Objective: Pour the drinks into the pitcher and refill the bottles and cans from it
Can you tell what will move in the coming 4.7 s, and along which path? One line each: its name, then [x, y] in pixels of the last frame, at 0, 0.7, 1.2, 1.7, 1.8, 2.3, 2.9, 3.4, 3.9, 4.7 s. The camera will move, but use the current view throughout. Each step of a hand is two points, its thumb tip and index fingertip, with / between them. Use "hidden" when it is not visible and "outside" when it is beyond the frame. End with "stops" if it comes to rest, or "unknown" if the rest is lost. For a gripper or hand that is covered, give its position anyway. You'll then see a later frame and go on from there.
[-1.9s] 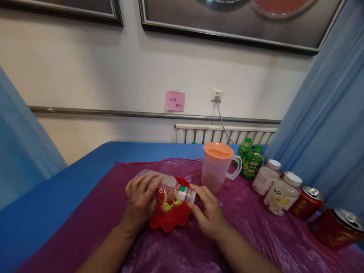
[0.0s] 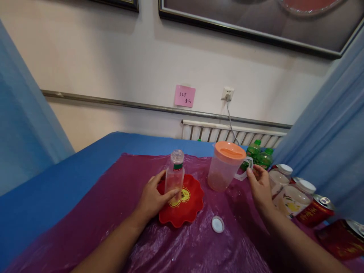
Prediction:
clear plastic bottle with green neck band: [175, 178] [177, 183] [177, 185] [178, 185] stops
translucent pitcher with orange lid: [225, 166] [228, 153] [227, 146] [221, 142] [220, 142] [220, 145] [218, 143] [219, 144] [219, 142] [219, 139]
left hand: [176, 188]/[168, 171] [177, 192]/[170, 174] [179, 195]/[171, 175] [179, 197]/[171, 176] stops
right hand: [248, 169]/[252, 166] [247, 133]/[251, 144] [234, 117]/[249, 126] [221, 116]/[240, 120] [219, 116]/[238, 120] [214, 121]/[233, 123] [209, 120]/[232, 121] [208, 122]/[231, 122] [208, 119]/[233, 119] [208, 116]/[232, 116]

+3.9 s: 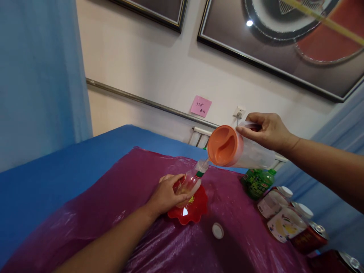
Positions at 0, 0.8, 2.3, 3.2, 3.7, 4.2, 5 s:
translucent pitcher with orange lid: [241, 150] [241, 148] [244, 146] [246, 145] stops
right hand: [236, 129]/[255, 133] [236, 127]/[256, 131] [241, 125]/[261, 129] [241, 124]/[260, 128] [243, 123]/[261, 127] [242, 123]/[262, 126] [246, 122]/[265, 125]

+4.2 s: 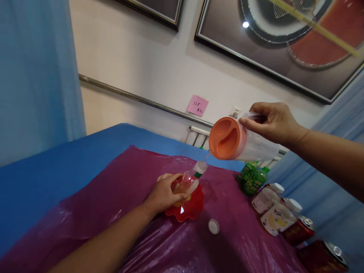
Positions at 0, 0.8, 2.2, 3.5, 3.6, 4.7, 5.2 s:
translucent pitcher with orange lid: [242, 142] [244, 141] [240, 148] [230, 152] [230, 152] hidden [238, 172]
right hand: [239, 122]/[257, 125] [242, 121]/[260, 124] [236, 129]/[251, 132] [227, 139]/[242, 138] [227, 139]/[241, 138] unknown

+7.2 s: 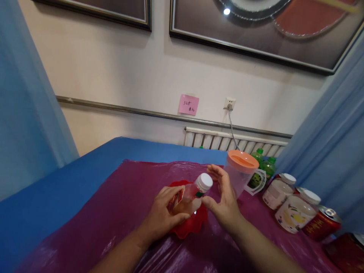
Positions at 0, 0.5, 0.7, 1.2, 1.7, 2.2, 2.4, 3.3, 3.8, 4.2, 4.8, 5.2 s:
clear plastic bottle with green neck band: [188, 200] [193, 197] [196, 197] [240, 206] [341, 240] [348, 245] stops
white bottle cap: [205, 181] [206, 181] [207, 179] [264, 193] outside outside stops
translucent pitcher with orange lid: [238, 173] [238, 173] [238, 173] [238, 173] [238, 173] [238, 173] [238, 173] [238, 173] [238, 173] [238, 173] [239, 174] [235, 166]
left hand: [187, 216]/[185, 190] [189, 211]/[186, 188] [190, 209]/[188, 187] [185, 202]/[184, 180] [182, 188]/[179, 179] [176, 188]/[174, 178] [169, 183]/[166, 175] unknown
right hand: [202, 194]/[212, 168] [208, 186]/[210, 172] [202, 187]/[212, 173] [235, 214]/[241, 195] [329, 224]/[345, 229] [285, 261]/[291, 239] outside/[183, 272] outside [236, 217]/[237, 198] [240, 232]/[236, 216] [256, 168]/[258, 172] [247, 159]/[244, 167]

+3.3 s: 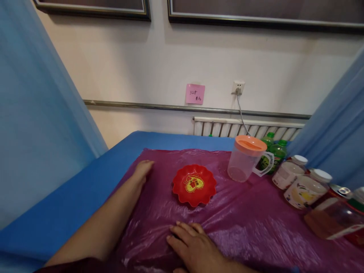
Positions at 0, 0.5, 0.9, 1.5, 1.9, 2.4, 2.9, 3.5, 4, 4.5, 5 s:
translucent pitcher with orange lid: [245, 159] [245, 159] [245, 159] [243, 156] [239, 148] [231, 143] [246, 152] [251, 165] [249, 163] stops
right hand: outside/[165, 241] [239, 190]/[240, 174] [243, 202]/[240, 190] [261, 149]/[264, 153] [252, 141]/[250, 149] [243, 137]/[241, 145] [265, 146]/[261, 155] [271, 167]/[265, 175] [280, 177]/[279, 172] [281, 177]/[275, 155] [225, 148]/[264, 121]

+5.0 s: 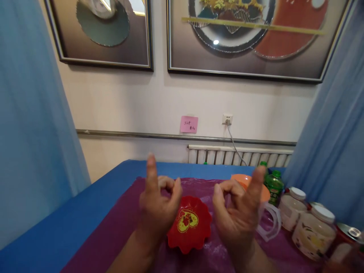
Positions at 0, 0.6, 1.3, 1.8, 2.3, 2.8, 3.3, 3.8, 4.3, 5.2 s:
right hand: [221, 193]/[253, 171] [217, 180]/[237, 156] [205, 190]/[209, 167] [196, 213]/[191, 214] unknown

